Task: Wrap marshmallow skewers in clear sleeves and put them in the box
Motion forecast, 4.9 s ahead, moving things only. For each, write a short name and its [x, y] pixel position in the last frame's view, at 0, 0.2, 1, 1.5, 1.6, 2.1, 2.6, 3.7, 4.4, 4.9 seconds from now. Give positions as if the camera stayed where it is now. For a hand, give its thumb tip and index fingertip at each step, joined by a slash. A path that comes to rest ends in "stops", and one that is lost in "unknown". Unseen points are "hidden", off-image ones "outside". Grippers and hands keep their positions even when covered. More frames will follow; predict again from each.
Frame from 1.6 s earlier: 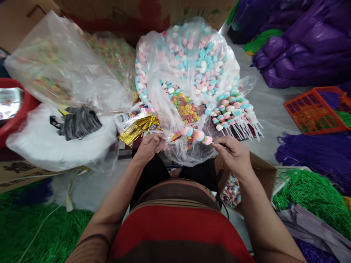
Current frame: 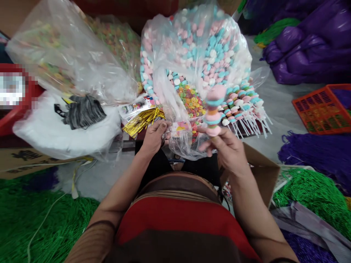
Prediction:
marshmallow skewer with pink tip: [214, 113] [212, 126] [206, 142] [210, 145] [211, 145] [210, 147] [211, 145] [207, 143] [194, 147] [193, 141]
clear printed sleeve: [178, 129] [173, 129] [177, 138] [179, 140] [179, 140] [179, 142] [179, 138] [179, 138] [180, 144] [175, 128]
left hand: [166, 123]/[168, 127] [161, 125]/[165, 127] [167, 133]/[172, 134] [170, 135]/[175, 136] [170, 135]/[175, 136] [173, 138]/[177, 139] [171, 133]/[174, 134] [173, 135]/[176, 136] [181, 141]/[183, 142] [183, 141]/[197, 125]
right hand: [210, 137]/[208, 138] [220, 141]/[218, 141] [230, 149]/[226, 148] [236, 148]/[231, 148] [236, 148]/[231, 148] [237, 149]/[233, 149] [234, 149]/[231, 149] [228, 149]/[225, 152] [213, 151]/[213, 152] [208, 150]/[203, 151]

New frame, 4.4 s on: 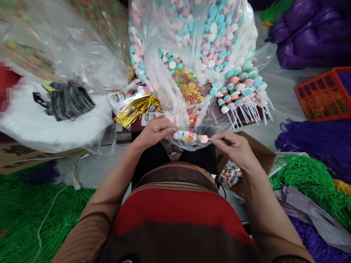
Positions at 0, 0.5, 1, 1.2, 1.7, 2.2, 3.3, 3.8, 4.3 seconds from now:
marshmallow skewer with pink tip: [191, 137] [189, 130] [178, 111] [175, 109] [174, 114] [181, 108] [185, 99] [183, 102] [217, 123]
clear printed sleeve: [175, 134] [168, 115] [168, 101] [168, 101] [165, 105] [177, 99] [184, 94] [183, 100] [217, 123]
left hand: [176, 130]/[179, 132] [176, 129]/[193, 112] [187, 110]/[184, 114] [193, 123]/[185, 129] [184, 95]/[180, 105] [201, 114]/[194, 115] [206, 119]/[200, 118] [199, 121]/[197, 132] [212, 139]/[201, 144]
right hand: [210, 140]/[210, 141] [205, 139]/[200, 140] [196, 137]/[191, 135] [195, 137]/[188, 136] [189, 138]/[184, 139] [192, 138]/[187, 140] [191, 139]/[187, 146] [191, 142]/[190, 147] [205, 124]/[206, 122]

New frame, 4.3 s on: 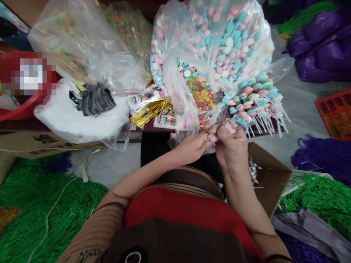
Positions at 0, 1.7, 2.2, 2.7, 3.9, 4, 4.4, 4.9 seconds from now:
marshmallow skewer with pink tip: [229, 129] [143, 100] [167, 102] [171, 100] [185, 100] [186, 100] [181, 103] [165, 110]
clear printed sleeve: [229, 129] [143, 99] [167, 100] [172, 99] [186, 98] [187, 98] [182, 101] [165, 108]
gold twist tie: hidden [166, 107] [165, 115] [168, 116] [177, 117] [177, 117] [177, 122] [175, 126]
left hand: [223, 145]/[211, 148] [145, 105]/[150, 117] unknown
right hand: [218, 128]/[218, 127] [169, 108]/[168, 109] [167, 117]/[167, 120] [170, 117]/[170, 120] [177, 116]/[176, 121] [177, 117]/[177, 121] [179, 121]/[178, 125] [179, 122]/[177, 125]

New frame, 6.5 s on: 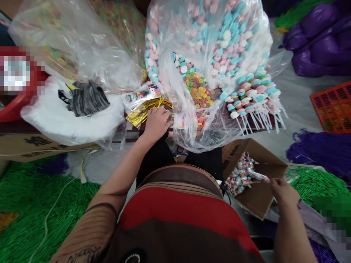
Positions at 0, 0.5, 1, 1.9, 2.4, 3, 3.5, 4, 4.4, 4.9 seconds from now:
clear printed sleeve: [168, 121] [169, 119] [174, 120] [195, 128] [185, 116] [180, 116] [184, 119] [193, 127] stops
marshmallow skewer with blue tip: hidden hidden hidden hidden [265, 91] [249, 96] [226, 109] [218, 93] [226, 98] [221, 96]
left hand: [170, 121]/[170, 116] [169, 111]/[168, 114] [170, 119]/[166, 120] [188, 125]/[180, 133] [172, 113]/[170, 123] [166, 111]/[168, 121] [172, 116]/[174, 125] [187, 133]/[184, 133] [186, 126]/[177, 136] [182, 126]/[176, 135]
right hand: [264, 174]/[271, 182] [253, 146]/[251, 144] [182, 120]/[180, 109] [199, 120]/[204, 138] [258, 100]/[255, 101] [259, 104]/[254, 106] [239, 127]/[236, 127] [209, 119]/[202, 123] [204, 121]/[208, 133] [206, 120]/[205, 131]

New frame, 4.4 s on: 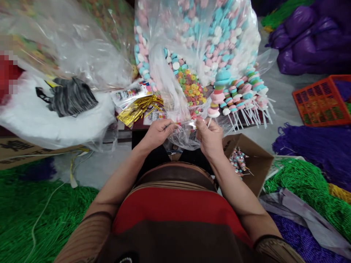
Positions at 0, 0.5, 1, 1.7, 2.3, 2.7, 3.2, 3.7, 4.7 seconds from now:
clear printed sleeve: [185, 125] [184, 125] [175, 117] [191, 127] [190, 131] [193, 136] [191, 133] [177, 122] [180, 132]
marshmallow skewer with blue tip: [218, 95] [213, 93] [220, 110] [222, 85] [203, 96] [193, 108] [192, 108] [223, 117] [211, 134]
left hand: [179, 124]/[171, 135] [176, 124]/[170, 134] [162, 124]/[164, 129] [175, 137]/[176, 134] [178, 139]/[177, 135] [180, 141]/[180, 136] [178, 135]/[178, 132] [160, 125]/[166, 127] [170, 132]/[169, 133]
right hand: [198, 119]/[201, 130] [199, 118]/[198, 128] [232, 131]/[226, 130] [216, 116]/[208, 119] [207, 126]/[201, 125] [199, 137]/[194, 133] [196, 131]/[199, 139] [237, 134]/[226, 136] [233, 139]/[228, 141]

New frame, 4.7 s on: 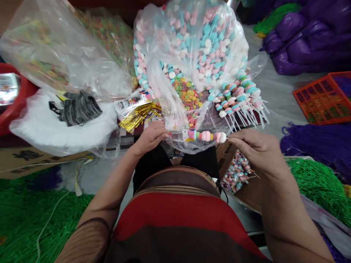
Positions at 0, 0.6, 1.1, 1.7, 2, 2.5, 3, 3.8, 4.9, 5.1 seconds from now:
clear printed sleeve: [178, 135] [178, 136] [179, 135] [178, 133] [180, 137] [177, 137] [161, 117] [164, 113] stops
marshmallow skewer with blue tip: [207, 136] [200, 137] [199, 138] [199, 136] [197, 138] [190, 141] [184, 130] [178, 124] [173, 125] [177, 126]
left hand: [169, 136]/[168, 137] [171, 136]/[167, 139] [173, 136]/[167, 138] [171, 132]/[164, 136] [174, 135]/[167, 138] [176, 132]/[173, 134] [161, 129]/[177, 122] [184, 127]/[184, 127] [148, 92]/[162, 96] [143, 93]/[156, 95]
right hand: [228, 140]/[224, 142] [218, 141]/[217, 144] [216, 141]/[215, 142] [217, 140]/[216, 143] [212, 142]/[212, 142] [205, 145]/[206, 151] [200, 139]/[195, 148] [195, 140]/[189, 140] [188, 143]/[186, 143] [192, 141]/[188, 146]

